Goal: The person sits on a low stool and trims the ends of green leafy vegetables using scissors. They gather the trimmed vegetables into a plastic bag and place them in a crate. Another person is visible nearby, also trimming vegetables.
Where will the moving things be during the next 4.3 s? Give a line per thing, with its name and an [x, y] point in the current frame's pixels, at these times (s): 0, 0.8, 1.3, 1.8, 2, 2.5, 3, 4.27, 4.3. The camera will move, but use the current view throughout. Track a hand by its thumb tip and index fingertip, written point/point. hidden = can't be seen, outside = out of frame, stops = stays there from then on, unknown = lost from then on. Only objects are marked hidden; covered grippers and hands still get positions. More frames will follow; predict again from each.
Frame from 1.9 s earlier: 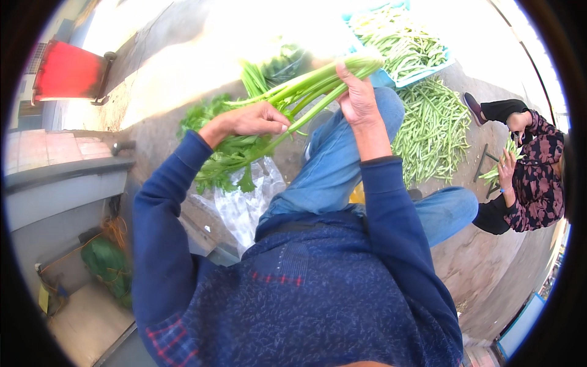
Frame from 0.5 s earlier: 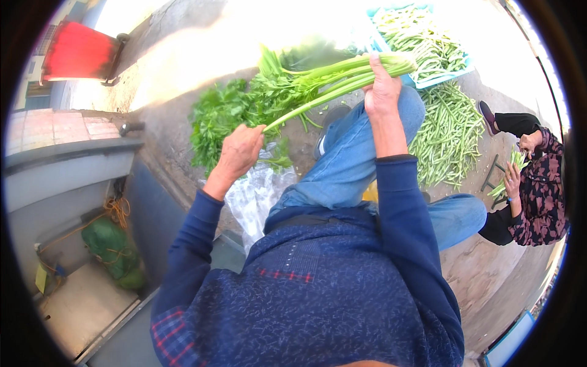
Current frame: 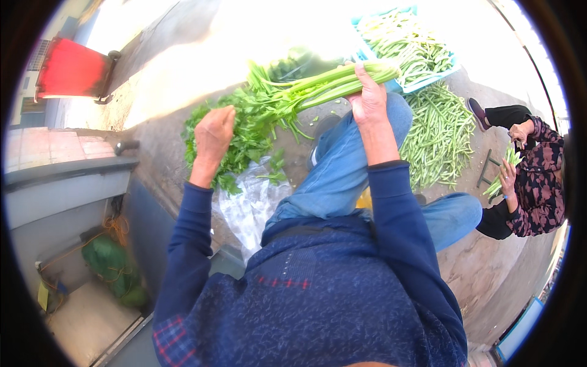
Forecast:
left hand: [233, 115]/[230, 107] [296, 114]/[298, 110] [294, 112]/[300, 116] [303, 128]/[311, 133] [303, 126]/[305, 125] [282, 97]/[280, 102] [238, 114]/[231, 106] [298, 106]/[293, 100] [299, 106]/[294, 99]
right hand: [358, 64]/[356, 62] [339, 69]/[343, 66] [343, 70]/[338, 67] [345, 71]/[337, 69] [342, 72]/[335, 70] [343, 69]/[341, 67] [358, 65]/[359, 63] [346, 83]/[347, 66] [346, 83]/[347, 66]

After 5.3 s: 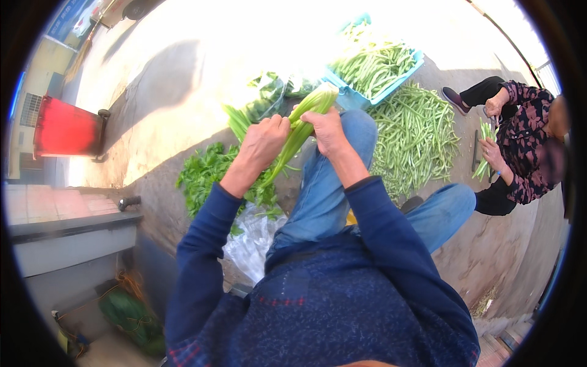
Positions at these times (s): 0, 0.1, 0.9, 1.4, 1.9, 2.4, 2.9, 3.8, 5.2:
left hand: [283, 131]/[281, 128] [281, 132]/[278, 132] [192, 132]/[188, 133] [272, 153]/[272, 142] [268, 160]/[267, 152] [260, 154]/[256, 156] [233, 168]/[229, 162] [252, 156]/[249, 144] [257, 155]/[257, 146]
right hand: [303, 115]/[301, 105] [305, 115]/[303, 104] [316, 110]/[313, 99] [316, 112]/[311, 100] [311, 115]/[306, 102] [313, 114]/[307, 103] [314, 112]/[309, 101] [308, 109]/[309, 103] [313, 108]/[314, 101]

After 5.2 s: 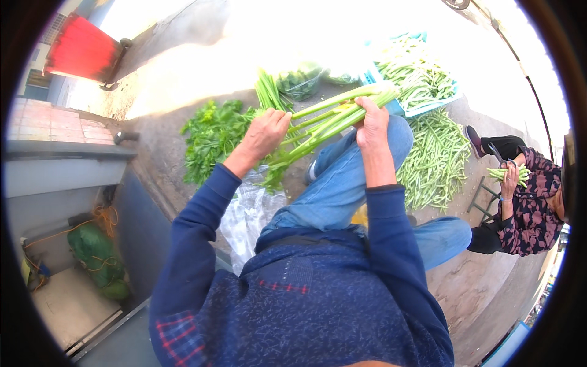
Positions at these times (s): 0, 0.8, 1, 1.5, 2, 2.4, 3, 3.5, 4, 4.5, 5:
celery bunch: [330, 117] [328, 115] [328, 115] [331, 114] [331, 113] [324, 107] [332, 102] [331, 103] [326, 105] [336, 100] [338, 101]
left hand: [285, 123]/[288, 115] [256, 129]/[261, 120] [254, 133]/[253, 127] [198, 124]/[196, 117] [265, 140]/[267, 131] [248, 110]/[248, 118] [247, 126]/[243, 117] [292, 130]/[293, 127] [286, 123]/[280, 129] [197, 136]/[193, 134] [265, 142]/[265, 136]
right hand: [359, 97]/[360, 92] [361, 94]/[364, 89] [361, 95]/[363, 90] [366, 94]/[368, 88] [366, 94]/[367, 88] [362, 93]/[364, 86] [374, 89]/[373, 84] [372, 91]/[371, 85] [365, 95]/[369, 89] [382, 94]/[382, 88] [380, 94]/[380, 89]

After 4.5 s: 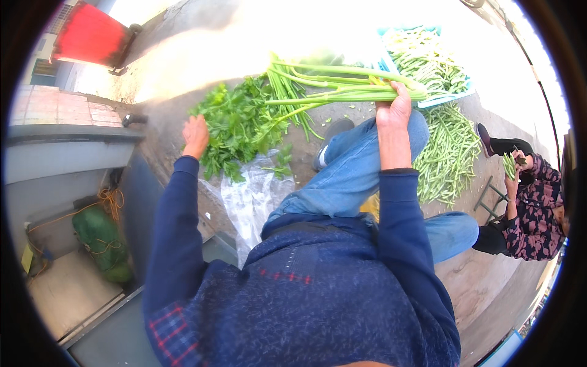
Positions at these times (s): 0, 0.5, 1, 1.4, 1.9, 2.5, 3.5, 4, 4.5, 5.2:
celery bunch: [347, 86] [348, 87] [342, 93] [344, 91] [347, 90] [343, 88] [282, 92] hidden hidden hidden
yellow plastic bag: [371, 206] [371, 206] [371, 206] [371, 206] [371, 206] [371, 206] [371, 206] [371, 206] [371, 179] [419, 191]
left hand: [204, 120]/[201, 118] [273, 126]/[274, 120] [277, 148]/[278, 145] [269, 136]/[272, 140] [261, 163]/[265, 163] [269, 100]/[250, 68] [279, 93]/[272, 89] [269, 75]/[264, 70] [306, 23]/[304, 18] [401, 162]/[406, 148]
right hand: [393, 82]/[393, 76] [391, 82]/[391, 77] [388, 81]/[387, 76] [388, 80]/[387, 75] [390, 80]/[389, 75] [371, 65]/[375, 59] [432, 180]/[429, 178] [372, 196]/[393, 192] [392, 189]/[386, 192] [429, 239]/[421, 235]

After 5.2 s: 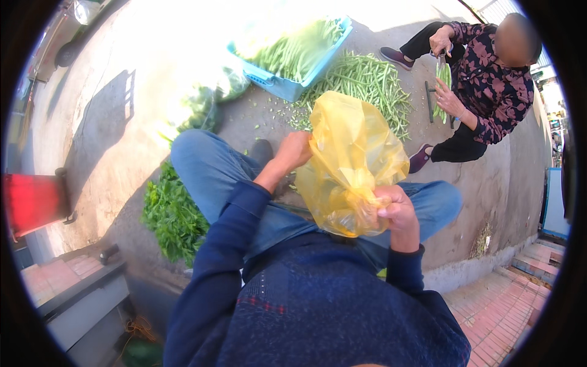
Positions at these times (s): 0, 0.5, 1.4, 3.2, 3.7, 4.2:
yellow plastic bag: [350, 165] [391, 179] [452, 233] [322, 191] stops
left hand: [320, 149]/[317, 132] [371, 201]/[381, 183] [248, 127]/[248, 121] [113, 150]/[111, 143] [117, 178]/[116, 174] [137, 209]/[136, 208]
right hand: [382, 209]/[373, 209] [387, 180]/[396, 159] [455, 230]/[458, 225] unknown

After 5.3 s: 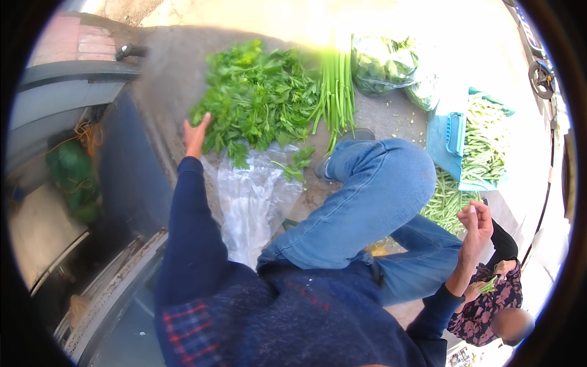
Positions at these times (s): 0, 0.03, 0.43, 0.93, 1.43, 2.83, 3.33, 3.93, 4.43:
bundle of trimmed celery stalks: [337, 87] [337, 87] [337, 87] [337, 87] [337, 87] [323, 78] [321, 74] [323, 68] [330, 66]
pile of celery leaves: [257, 96] [257, 96] [262, 93] [270, 90] [265, 78] stops
left hand: [211, 116]/[186, 119] [212, 113]/[187, 117] [267, 107]/[231, 98] [287, 84]/[264, 65] [344, 80]/[311, 59] [321, 75]/[307, 66] [320, 74]/[316, 73] [324, 70]/[308, 61] [355, 58]/[337, 47]
right hand: [472, 208]/[471, 204] [470, 205]/[468, 201] [436, 193]/[434, 189] [420, 182]/[419, 178] [396, 155]/[393, 153] [344, 88]/[352, 82] [331, 72]/[327, 77] [365, 65]/[367, 61] [413, 41]/[412, 40]

